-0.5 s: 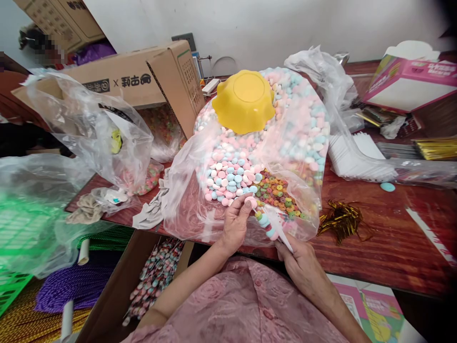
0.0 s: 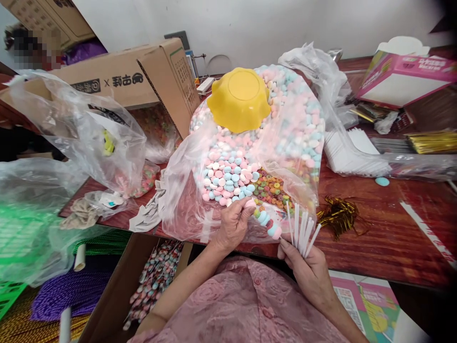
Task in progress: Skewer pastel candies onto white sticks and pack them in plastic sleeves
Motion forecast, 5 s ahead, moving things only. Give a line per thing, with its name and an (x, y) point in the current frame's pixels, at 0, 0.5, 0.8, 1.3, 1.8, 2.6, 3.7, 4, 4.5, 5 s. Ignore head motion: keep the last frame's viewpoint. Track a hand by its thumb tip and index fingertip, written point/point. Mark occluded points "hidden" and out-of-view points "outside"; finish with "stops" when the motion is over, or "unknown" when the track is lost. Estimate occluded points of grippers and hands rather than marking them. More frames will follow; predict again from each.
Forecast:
pastel candy skewer: (266, 220) (268, 211) (278, 207) (289, 207) (426, 222) (444, 219) (420, 221) stops
bunch of white sticks: (302, 233) (285, 226) (285, 223) (307, 224) (455, 242) outside (321, 230) (301, 201) (311, 220) (311, 223)
pile of gold twist ties: (338, 215) (338, 215) (338, 215) (338, 215) (338, 215) (334, 199) (332, 194) stops
blue round candy: (382, 181) (382, 181) (382, 181) (382, 181) (382, 181) (382, 181) (304, 210) (262, 225) (262, 225) hidden
left hand: (253, 208)/(255, 200) (261, 197)/(261, 188) (271, 198)/(277, 188) (281, 198)/(286, 190) (272, 200)/(275, 195) (349, 230)/(360, 220) (233, 201)/(237, 200) (243, 212)/(240, 211) (250, 191)/(244, 200) (269, 224)/(267, 230)
right hand: (283, 243)/(281, 255) (280, 234)/(272, 238) (285, 229)/(275, 232) (297, 231)/(286, 227) (428, 250)/(417, 251) outside/(444, 240) (319, 223)/(309, 207) (296, 207)/(287, 201) (308, 228)/(300, 220) (308, 235)/(298, 219)

